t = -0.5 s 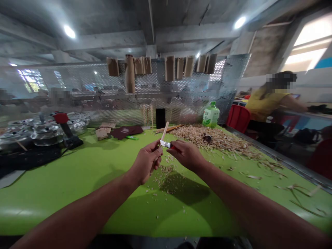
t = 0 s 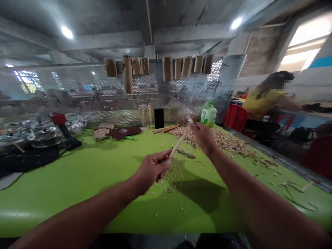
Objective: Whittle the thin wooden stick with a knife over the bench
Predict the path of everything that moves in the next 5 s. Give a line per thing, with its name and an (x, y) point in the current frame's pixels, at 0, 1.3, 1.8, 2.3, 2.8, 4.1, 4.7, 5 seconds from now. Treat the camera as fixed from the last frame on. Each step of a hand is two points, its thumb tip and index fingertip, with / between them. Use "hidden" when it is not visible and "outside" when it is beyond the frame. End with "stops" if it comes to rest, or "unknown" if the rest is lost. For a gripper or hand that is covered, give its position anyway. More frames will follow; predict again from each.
thin wooden stick: (176, 147) (172, 142) (159, 136) (161, 136) (171, 143) (167, 139) (162, 135) (164, 143)
red-handled knife: (193, 125) (203, 123) (176, 140) (169, 148) (190, 127) (204, 123) (170, 147) (177, 137)
left hand: (170, 161)/(171, 150) (168, 158)/(171, 146) (157, 146)/(160, 139) (159, 146)/(163, 141) (167, 155)/(171, 151) (165, 152)/(168, 144) (161, 148)/(163, 140) (164, 153)/(167, 145)
right hand: (191, 125)/(193, 134) (197, 123)/(199, 132) (173, 143)/(174, 144) (166, 151)/(171, 155) (188, 128)/(190, 136) (200, 122)/(200, 130) (168, 151)/(171, 153) (176, 138)/(179, 142)

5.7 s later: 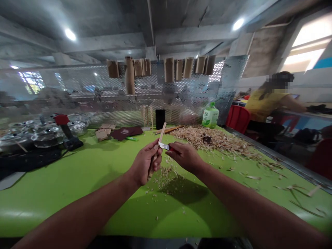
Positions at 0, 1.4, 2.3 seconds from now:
thin wooden stick: (161, 136) (146, 133) (142, 127)
red-handled knife: (170, 148) (158, 154) (150, 152)
left hand: (160, 148)/(163, 141) (154, 141)/(158, 147) (149, 135)/(149, 141)
right hand: (168, 152)/(172, 155) (166, 149)/(166, 138) (151, 142)/(157, 145)

